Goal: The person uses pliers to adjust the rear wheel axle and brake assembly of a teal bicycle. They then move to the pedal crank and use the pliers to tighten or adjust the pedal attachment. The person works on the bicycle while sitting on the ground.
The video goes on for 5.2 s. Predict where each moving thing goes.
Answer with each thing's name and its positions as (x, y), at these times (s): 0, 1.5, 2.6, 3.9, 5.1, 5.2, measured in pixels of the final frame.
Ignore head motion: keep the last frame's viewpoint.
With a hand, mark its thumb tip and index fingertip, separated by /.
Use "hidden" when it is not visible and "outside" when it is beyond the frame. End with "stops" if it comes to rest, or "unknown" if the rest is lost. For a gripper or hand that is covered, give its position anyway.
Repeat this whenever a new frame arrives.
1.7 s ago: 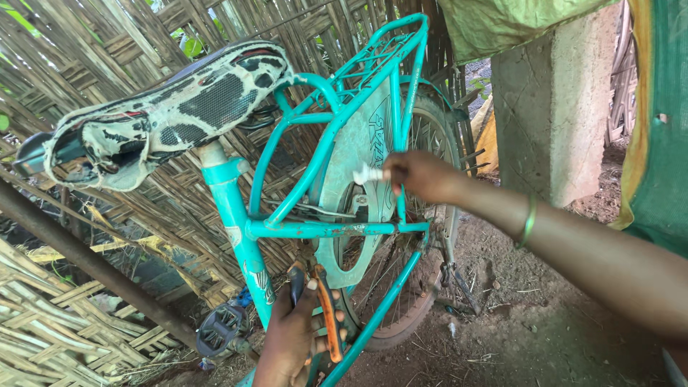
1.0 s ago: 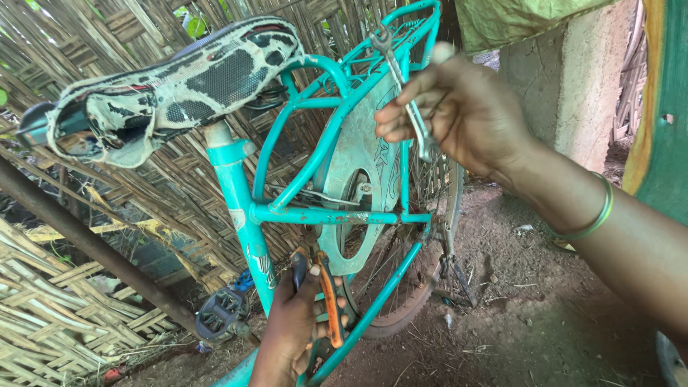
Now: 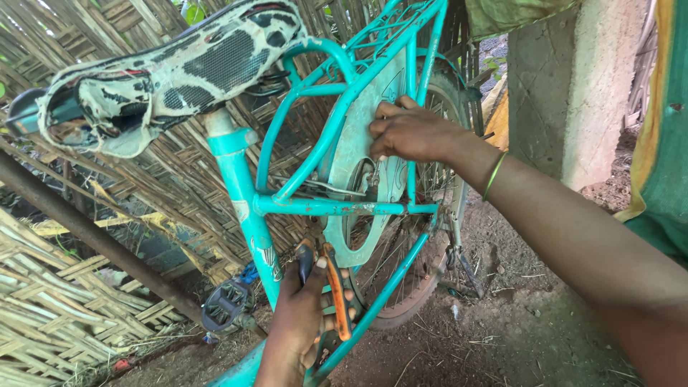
silver wrench: (376, 170) (382, 178) (381, 171) (376, 186) (381, 174) (382, 178)
right hand: (386, 161)/(383, 163) (399, 182)/(388, 176) (404, 160)/(388, 165) (406, 213)/(395, 193) (392, 175)/(391, 167) (390, 181)/(389, 173)

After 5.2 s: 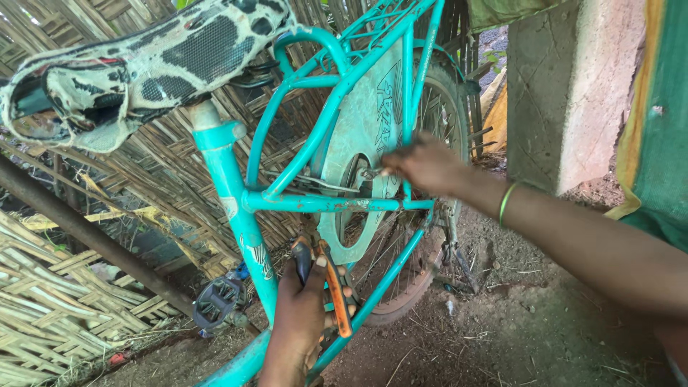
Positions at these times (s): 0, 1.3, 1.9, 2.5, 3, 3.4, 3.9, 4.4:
pliers with orange and blue handles: (318, 270) (264, 342) outside outside outside outside outside outside
silver wrench: (375, 173) (267, 80) (314, 307) (356, 350) (345, 369) (340, 377) (335, 382) (334, 386)
left hand: (322, 254)/(316, 251) (279, 346)/(277, 336) outside outside outside outside outside outside
right hand: (383, 176)/(382, 168) (286, 107)/(328, 129) (307, 286)/(303, 304) (346, 329)/(336, 319) (372, 382)/(367, 370) (363, 381)/(359, 374) outside/(346, 382) outside

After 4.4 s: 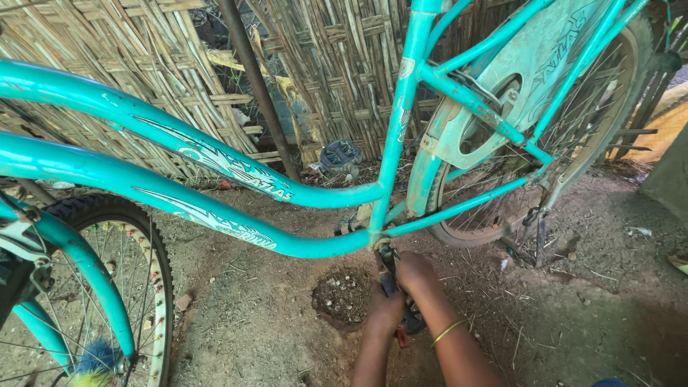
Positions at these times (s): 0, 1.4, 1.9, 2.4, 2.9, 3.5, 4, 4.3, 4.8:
silver wrench: (397, 256) (419, 231) (470, 204) (417, 250) (406, 252) (397, 255) (398, 258) (404, 256) (415, 252)
right hand: (402, 264)/(401, 264) (424, 230)/(415, 232) (470, 200)/(450, 190) (428, 247)/(426, 247) (421, 255)/(414, 250) (408, 266)/(408, 267) (398, 274)/(403, 272) (395, 271)/(400, 275) (420, 260)/(423, 260)

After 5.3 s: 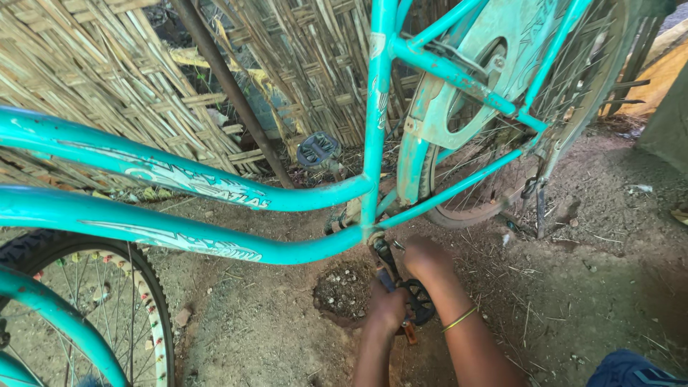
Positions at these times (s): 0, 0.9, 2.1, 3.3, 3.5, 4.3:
left hand: (404, 293)/(392, 282) (414, 290)/(382, 279) (391, 289)/(384, 291) (392, 276)/(379, 262) (389, 282)/(380, 271) (388, 284)/(383, 281)
right hand: (413, 253)/(414, 252) (396, 254)/(395, 246) (408, 247)/(404, 245) (397, 269)/(393, 256) (403, 258)/(401, 252) (409, 252)/(405, 250)

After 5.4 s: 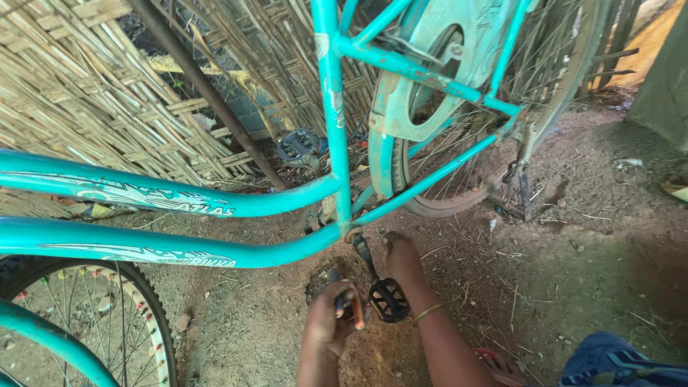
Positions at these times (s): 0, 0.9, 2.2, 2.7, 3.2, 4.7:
pliers with orange and blue handles: (346, 296) (352, 290) (359, 285) (355, 282) (356, 283) (349, 283)
silver wrench: (384, 236) (407, 198) (377, 242) hidden hidden (390, 238)
left hand: (345, 282)/(350, 290) (350, 284)/(356, 286) (366, 285)/(365, 282) (363, 281)/(362, 281) (363, 284)/(365, 282) (359, 284)/(359, 283)
right hand: (390, 242)/(387, 235) (395, 192)/(393, 173) (389, 251)/(386, 251) (367, 269)/(372, 264) (378, 263)/(375, 243) (401, 242)/(392, 239)

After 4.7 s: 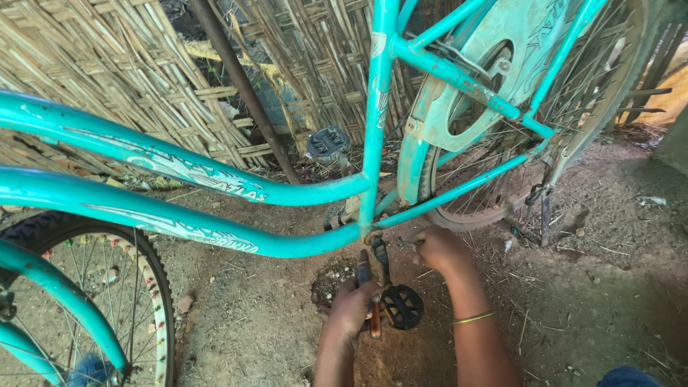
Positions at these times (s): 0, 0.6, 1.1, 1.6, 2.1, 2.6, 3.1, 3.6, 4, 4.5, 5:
pliers with orange and blue handles: (367, 284) (365, 281) (373, 282) (367, 286) (369, 282) (378, 280) (370, 284) (378, 288) (371, 293) (380, 288) (382, 291)
silver wrench: (410, 244) (384, 248) (398, 251) (410, 253) (392, 247) (393, 256) (416, 256) (408, 248) (392, 250) hidden hidden
left hand: (377, 286)/(376, 286) (375, 284)/(374, 288) (383, 282)/(382, 284) (376, 289)/(374, 290) (379, 285)/(379, 287) (386, 283)/(386, 284) (379, 286)/(377, 286) (387, 291)/(385, 293) (381, 295)/(378, 300) (390, 290)/(387, 291) (388, 292)/(383, 289)
right hand: (421, 249)/(411, 245) (396, 258)/(395, 257) (388, 269)/(386, 263) (411, 264)/(412, 261) (405, 256)/(401, 257) (395, 264)/(392, 255) (407, 262)/(405, 252) (415, 255)/(409, 249) (404, 251)/(399, 251) (387, 258)/(391, 256) (401, 273)/(400, 267)

